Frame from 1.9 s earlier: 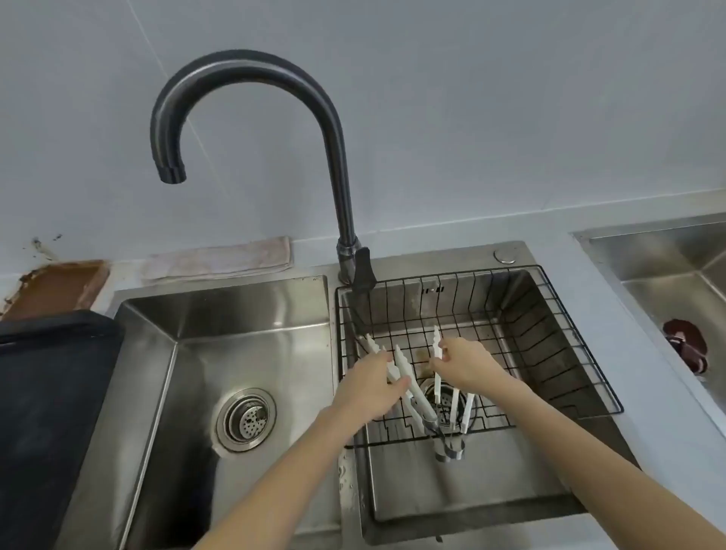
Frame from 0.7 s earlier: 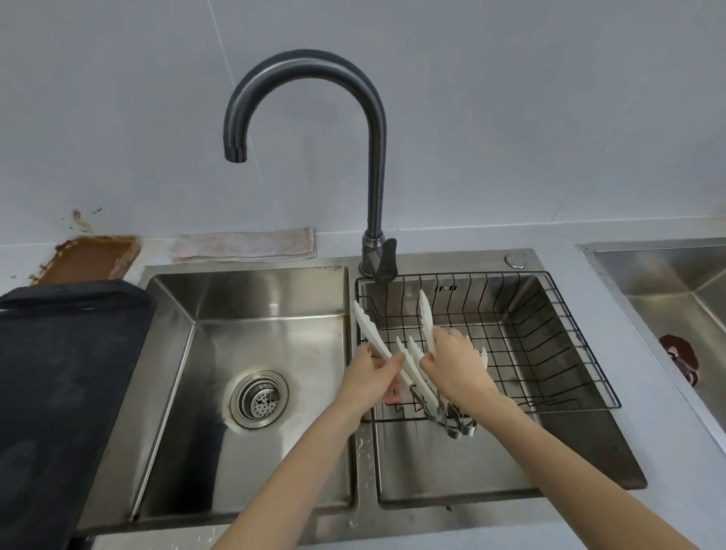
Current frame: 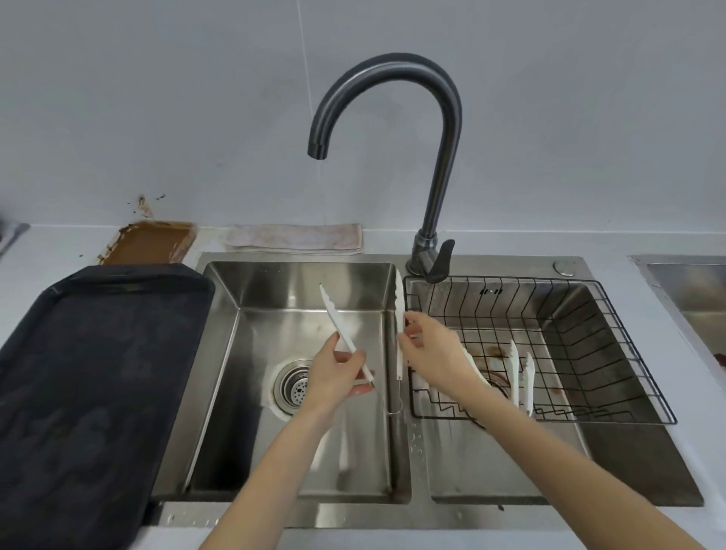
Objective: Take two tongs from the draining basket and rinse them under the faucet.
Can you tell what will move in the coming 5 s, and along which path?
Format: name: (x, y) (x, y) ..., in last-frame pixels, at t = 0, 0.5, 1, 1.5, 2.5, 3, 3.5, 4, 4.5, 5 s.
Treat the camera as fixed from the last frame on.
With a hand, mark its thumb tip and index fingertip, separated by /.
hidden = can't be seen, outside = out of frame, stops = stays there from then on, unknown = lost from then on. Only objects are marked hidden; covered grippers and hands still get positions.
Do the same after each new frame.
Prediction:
white tongs with steel hinge: (373, 345) (347, 307) (340, 312) (329, 318) (313, 296) (296, 289) (310, 295) (333, 306) (341, 304) (355, 296)
left hand: (362, 349)/(347, 328) (332, 316)/(318, 297) (325, 324)/(318, 304) (315, 334)/(311, 312) (301, 305)/(290, 289) (286, 277)/(285, 270) (296, 272)/(300, 275) (335, 226)/(345, 223) (307, 243)/(318, 239) (320, 248)/(332, 248)
right hand: (400, 325)/(403, 303) (437, 241)/(452, 237) (442, 249)/(445, 256) (417, 262)/(432, 240) (334, 239)/(336, 240) (322, 240)/(308, 248) (343, 244)/(327, 250) (368, 271)/(349, 275) (372, 239)/(368, 248) (355, 222)/(366, 227)

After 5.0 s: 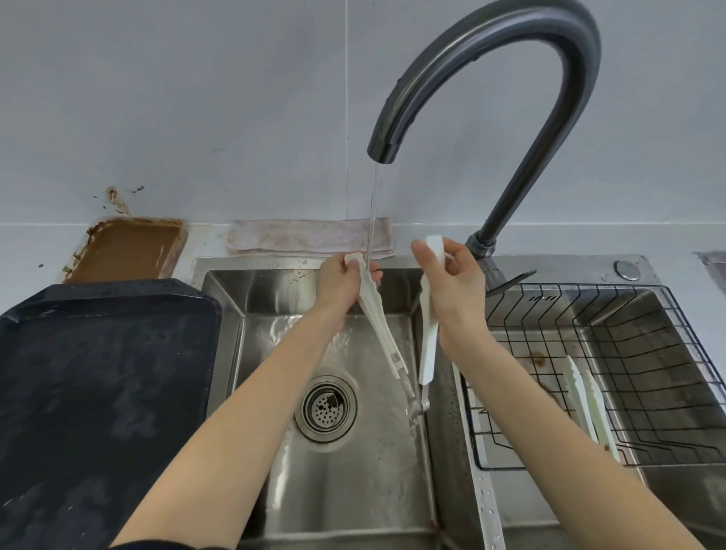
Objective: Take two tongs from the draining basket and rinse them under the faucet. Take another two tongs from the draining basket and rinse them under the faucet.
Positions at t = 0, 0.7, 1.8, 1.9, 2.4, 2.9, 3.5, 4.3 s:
white tongs with steel hinge: (405, 327) (395, 314) (375, 327) (380, 337) (371, 376) (366, 393) (364, 392) (366, 398)
left hand: (354, 261)/(365, 258) (378, 269)/(386, 234) (345, 252)/(357, 261) (350, 274)/(358, 278) (344, 351)/(344, 344) (343, 369)/(336, 371) (341, 368)/(338, 358) (483, 358)/(476, 331)
right hand: (413, 240)/(423, 242) (400, 246)/(405, 224) (414, 264)/(402, 261) (419, 272)/(409, 268) (392, 334)/(394, 334) (385, 370)/(381, 364) (386, 363)/(388, 344) (542, 369)/(536, 331)

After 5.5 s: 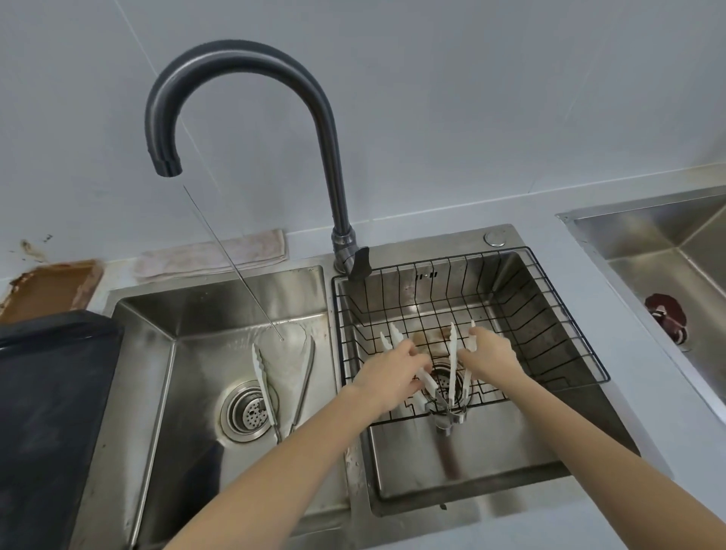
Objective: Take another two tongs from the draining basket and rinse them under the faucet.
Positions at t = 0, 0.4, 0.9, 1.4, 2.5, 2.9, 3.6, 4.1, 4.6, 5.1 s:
white tongs with steel hinge: (431, 372) (415, 352) (318, 362) (271, 348) (274, 318) (276, 320) (213, 329) (198, 332) (225, 328) (239, 321)
left hand: (423, 379)/(426, 363) (384, 349)/(394, 341) (265, 335)/(254, 321) (231, 305)/(245, 299) (243, 283)/(262, 283) (250, 297)/(268, 292) (176, 280)/(173, 274) (162, 276)/(164, 267) (182, 282)/(200, 287) (205, 288)/(221, 291)
right hand: (462, 348)/(469, 331) (429, 322)/(444, 290) (334, 346)/(344, 316) (286, 347)/(301, 327) (274, 296)/(297, 258) (261, 302)/(277, 258) (241, 294)/(243, 297) (228, 268)/(218, 274) (215, 239)/(214, 248) (227, 227)/(209, 245)

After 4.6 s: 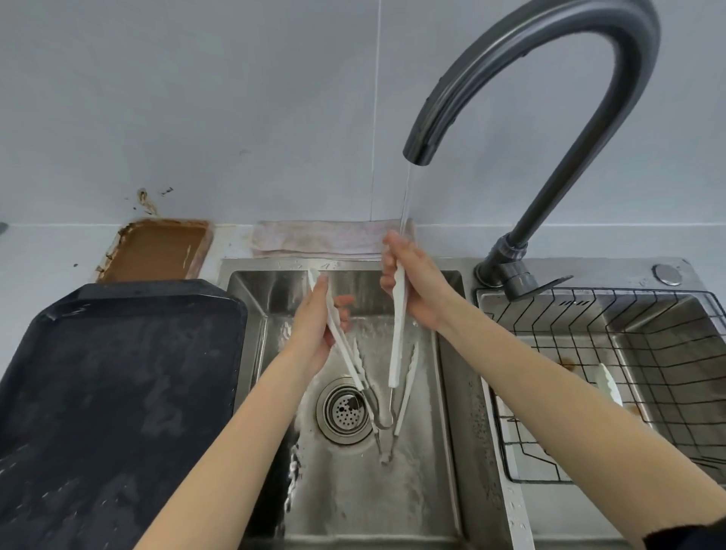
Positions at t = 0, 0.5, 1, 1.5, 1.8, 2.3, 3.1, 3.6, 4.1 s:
white tongs with steel hinge: (373, 336) (392, 331) (424, 329) (428, 333) (403, 304) (422, 312) (385, 389) (387, 424) (388, 422)
left hand: (327, 274)/(337, 279) (348, 283)/(367, 290) (397, 278)/(396, 273) (381, 272)/(385, 258) (360, 258)/(355, 242) (389, 218)/(411, 238) (355, 319)/(359, 338) (342, 364)/(354, 373) (351, 369)/(360, 370)
right hand: (384, 233)/(385, 245) (400, 221)/(381, 240) (430, 238)/(419, 238) (397, 225)/(408, 245) (375, 186)/(372, 224) (470, 203)/(434, 230) (415, 355)/(424, 357) (411, 385)/(419, 396) (411, 386)/(420, 393)

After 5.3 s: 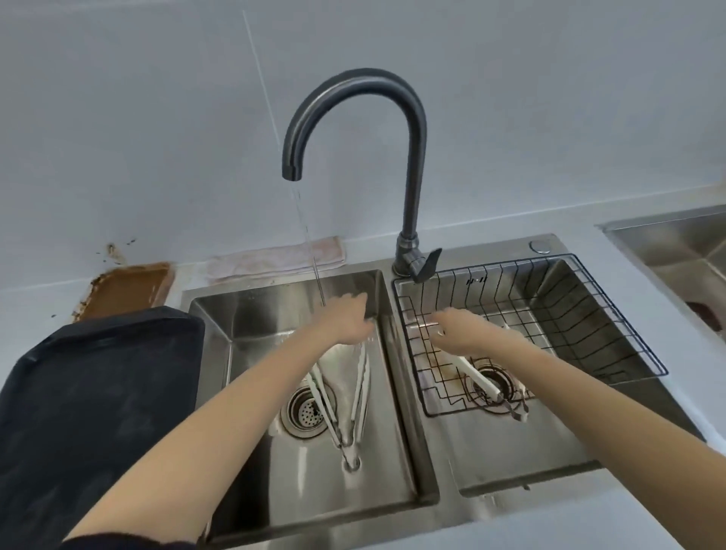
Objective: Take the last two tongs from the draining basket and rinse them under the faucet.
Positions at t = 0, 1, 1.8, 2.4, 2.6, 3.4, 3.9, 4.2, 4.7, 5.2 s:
white tongs with steel hinge: (499, 374) (494, 368) (434, 345) (348, 329) (341, 315) (340, 313) (329, 317) (328, 315) (304, 333) (307, 327)
left hand: (371, 318)/(365, 295) (481, 361)/(465, 357) (412, 343)/(392, 306) (321, 320)/(326, 319) (318, 303)/(325, 309) (328, 267)/(330, 276) (319, 257)/(336, 256) (312, 245)/(327, 258) (265, 318)/(272, 316) (289, 317)/(292, 309)
right hand: (433, 332)/(431, 317) (506, 353)/(509, 337) (447, 327)/(461, 290) (350, 309)/(363, 269) (343, 300)/(359, 260) (359, 316)/(368, 292) (341, 324)/(339, 314) (345, 323)/(346, 309) (306, 282)/(307, 279) (302, 279)/(305, 272)

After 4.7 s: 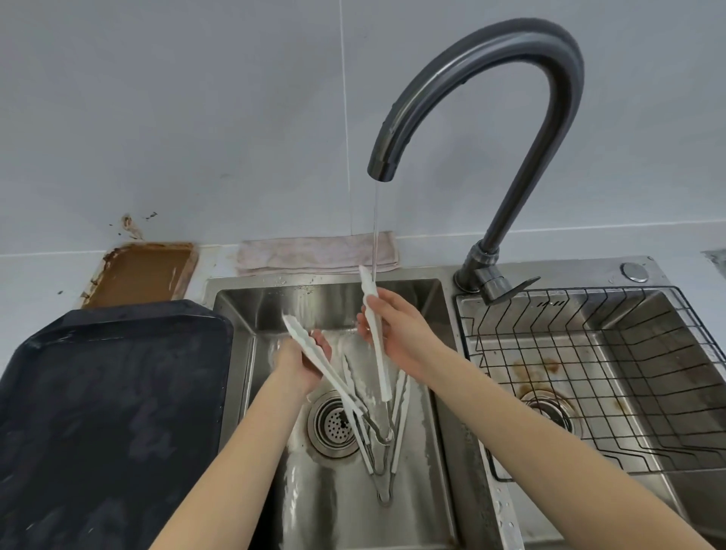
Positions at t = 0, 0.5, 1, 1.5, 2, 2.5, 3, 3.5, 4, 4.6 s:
white tongs with steel hinge: (355, 359) (359, 352) (343, 333) (338, 338) (365, 332) (399, 312) (396, 333) (377, 417) (379, 453) (380, 442)
left hand: (304, 327)/(314, 329) (332, 330)/(335, 319) (292, 281)/(308, 279) (301, 285)/(320, 304) (349, 281)/(354, 289) (374, 273)/(368, 298) (364, 314)/(355, 297) (336, 374)/(337, 371) (340, 418)/(346, 424) (344, 398)/(348, 414)
right hand: (364, 298)/(362, 292) (359, 294)/(361, 283) (372, 281)/(365, 263) (378, 265)/(364, 287) (396, 279)/(386, 283) (438, 278)/(426, 280) (424, 305)/(431, 292) (406, 367)/(410, 367) (404, 410)/(407, 414) (403, 393)/(416, 392)

